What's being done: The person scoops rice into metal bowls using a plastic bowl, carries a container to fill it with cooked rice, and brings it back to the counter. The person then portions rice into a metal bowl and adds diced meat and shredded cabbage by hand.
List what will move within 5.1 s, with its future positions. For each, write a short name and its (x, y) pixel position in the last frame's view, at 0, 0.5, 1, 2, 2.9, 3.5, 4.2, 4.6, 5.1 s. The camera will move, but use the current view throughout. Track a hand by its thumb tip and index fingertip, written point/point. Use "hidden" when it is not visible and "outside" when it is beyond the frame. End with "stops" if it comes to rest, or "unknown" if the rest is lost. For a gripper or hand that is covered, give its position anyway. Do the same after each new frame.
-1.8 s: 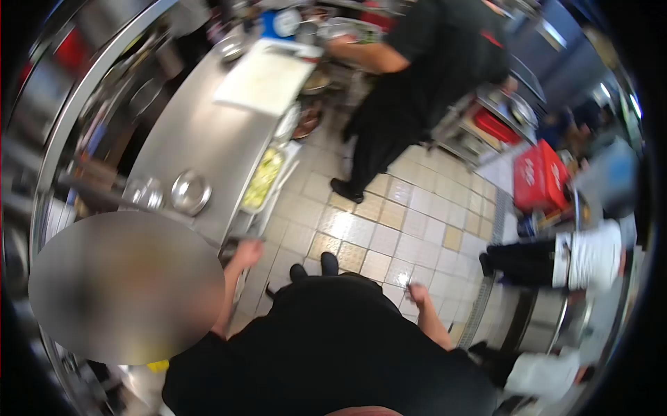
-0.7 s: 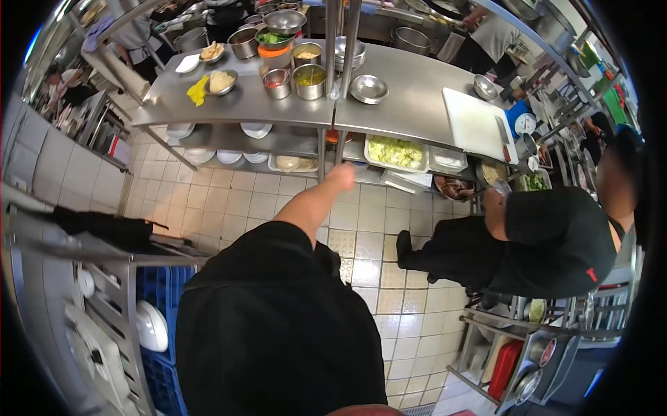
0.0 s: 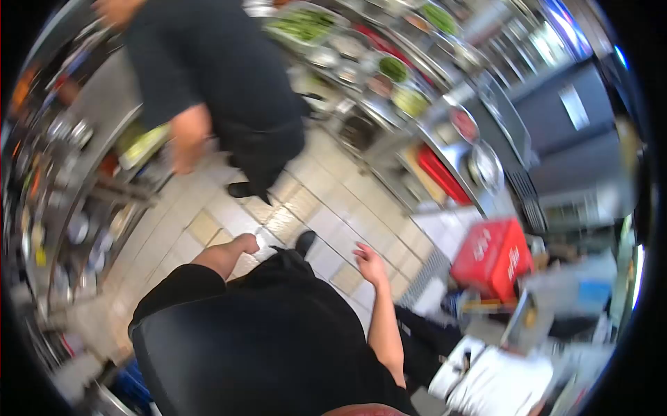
perforated steel bowl: hidden (492, 116) (492, 116) (502, 111) (529, 125) stops
yellow plastic bowl: hidden (507, 136) (507, 136) (507, 136) (507, 136) (510, 120) (495, 107) (490, 120) (504, 150)
left hand: (257, 250)/(251, 248) (415, 183)/(412, 181) (498, 133)/(497, 130) (494, 115)/(493, 115) (501, 129)/(496, 128) (505, 117)/(509, 118) (492, 104)/(493, 103) (489, 117)/(485, 111) (502, 144)/(501, 144)
right hand: (360, 259)/(359, 245) (435, 288)/(435, 288) (508, 118)/(516, 113) (518, 116)/(517, 115) (533, 139)/(535, 139) (534, 140)/(536, 140) stops

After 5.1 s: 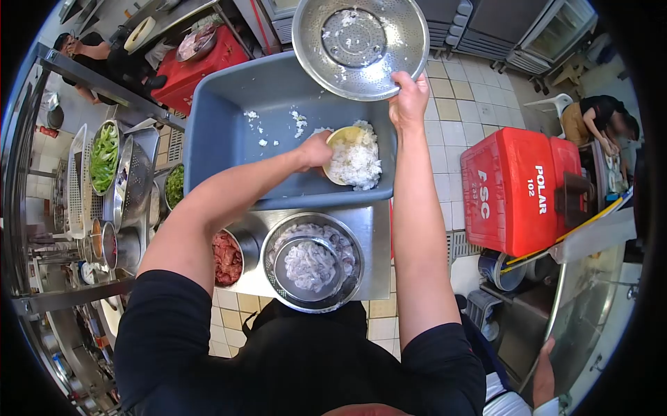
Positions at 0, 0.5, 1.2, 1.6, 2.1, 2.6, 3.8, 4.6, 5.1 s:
perforated steel bowl: (360, 42) (351, 45) (277, 130) (299, 139) (306, 144) (305, 142) (317, 130) (179, 322) (123, 346)
yellow plastic bowl: (347, 155) (315, 158) (237, 81) (250, 107) (294, 125) (313, 123) (217, 108) (240, 147) (240, 147)
left hand: (332, 154)/(339, 141) (292, 164)/(305, 154) (207, 106)/(198, 71) (221, 122)/(213, 100) (269, 143)/(264, 125) (292, 136)/(289, 127) (200, 114)/(182, 113) (180, 342)/(175, 331) (135, 359)/(133, 357)
right hand: (396, 73)/(401, 64) (389, 76)/(403, 64) (315, 146)/(343, 98) (332, 138)/(334, 106) (346, 132)/(351, 118) (339, 137)/(345, 115) (369, 147)/(369, 130) (164, 348)/(163, 335) (215, 299)/(223, 301)

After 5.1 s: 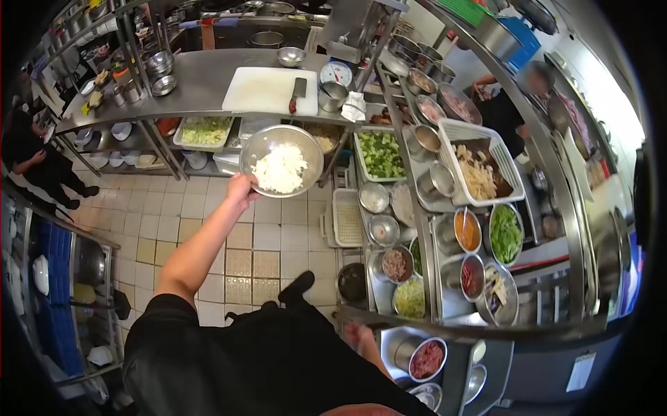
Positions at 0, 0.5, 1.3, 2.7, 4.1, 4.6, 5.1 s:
perforated steel bowl: (280, 161) (298, 62) (337, 38) (333, 43) (328, 239) (342, 249) (335, 248)
yellow plastic bowl: (478, 352) hidden hidden hidden (482, 344) (483, 342) (486, 332)
left hand: (257, 180)/(255, 172) (280, 72)/(279, 71) (323, 39)/(320, 40) (313, 44)/(315, 46) (307, 248)/(309, 240) (322, 256)/(325, 249) (311, 253)/(312, 250)
right hand: (354, 321)/(348, 324) (361, 272)/(358, 272) (310, 270)/(309, 272) (342, 365)/(341, 364) (492, 350)/(484, 345) (496, 350)/(480, 347) (479, 342)/(486, 340)

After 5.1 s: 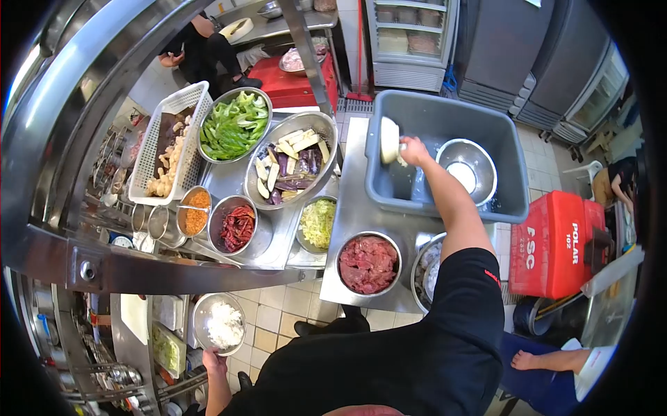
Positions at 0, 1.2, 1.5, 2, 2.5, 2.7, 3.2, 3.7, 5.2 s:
perforated steel bowl: (219, 323) (238, 312) (240, 321) (245, 334) (309, 339) (367, 309) (443, 281) (451, 281) (449, 284)
perforated steel bowl: (466, 172) (466, 172) (466, 172) (466, 172) (466, 172) (466, 172) (466, 172) (471, 169) (520, 141)
yellow plastic bowl: (389, 140) (415, 156) (415, 156) (415, 156) (415, 156) (415, 156) (415, 156) (415, 156) (457, 194)
left hand: (214, 348)/(214, 345) (225, 333)/(223, 331) (225, 342)/(226, 339) (226, 353)/(227, 347) (276, 358)/(277, 350) (332, 336)/(333, 327) (416, 302)/(419, 294) (423, 298)/(416, 298) (452, 188)/(450, 180)
right hand: (400, 153)/(405, 137) (428, 155)/(425, 159) (273, 314)/(273, 308) (234, 345)/(224, 337) (292, 370)/(269, 361) (367, 355)/(353, 350) (521, 209)/(519, 198) (495, 167)/(494, 166) (534, 169)/(532, 169)

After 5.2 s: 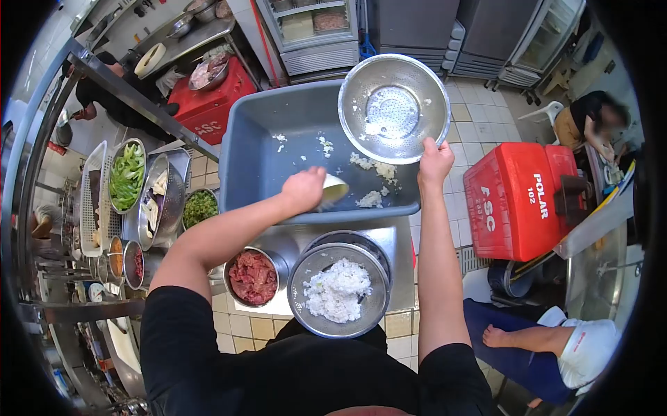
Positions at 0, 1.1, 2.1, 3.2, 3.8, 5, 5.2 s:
perforated steel bowl: (394, 109) (396, 109) (401, 107) (341, 133) (237, 286) hidden hidden
yellow plastic bowl: (331, 189) (355, 157) (373, 183) (338, 287) (338, 287) hidden hidden
gray plastic tub: (318, 154) (318, 154) (318, 154) (318, 154) (319, 154) outside outside
left hand: (317, 186)/(317, 177) (346, 158)/(346, 151) (358, 180)/(366, 175) (341, 316)/(319, 299) (245, 328)/(233, 318) (301, 412)/(305, 411) (283, 415)/(289, 414)
right hand: (427, 139)/(424, 138) (429, 140)/(427, 143) (431, 142)/(429, 142) (390, 137)/(392, 130) (401, 161)/(405, 153) outside outside

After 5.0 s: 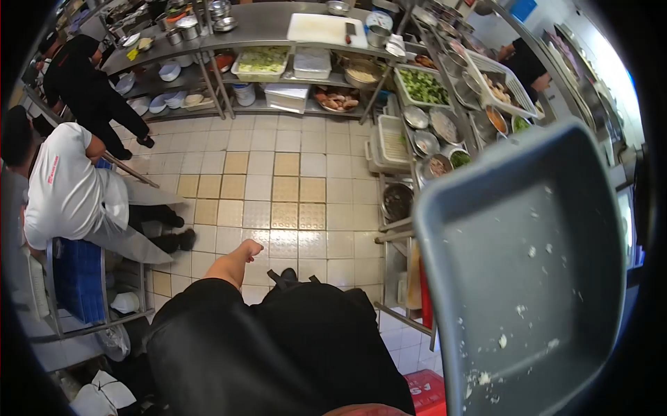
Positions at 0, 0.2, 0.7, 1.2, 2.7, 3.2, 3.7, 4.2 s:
gray plastic tub: (521, 276) (451, 201) (287, 112) (184, 117) (102, 122) (97, 123) (82, 134) (70, 141)
left hand: (262, 248)/(259, 250) (255, 225)/(254, 231) (211, 164)/(214, 174) (161, 118)/(165, 124) (89, 111)/(89, 116) (83, 115)/(84, 119) (70, 131)/(71, 135) (60, 140)/(61, 145)
right hand: (519, 364)/(530, 348) (505, 303)/(514, 280) (291, 85)/(303, 73) (179, 89)/(195, 85) (112, 107)/(114, 110) (109, 98)/(114, 100) (97, 96)/(101, 98) (92, 93)/(95, 95)

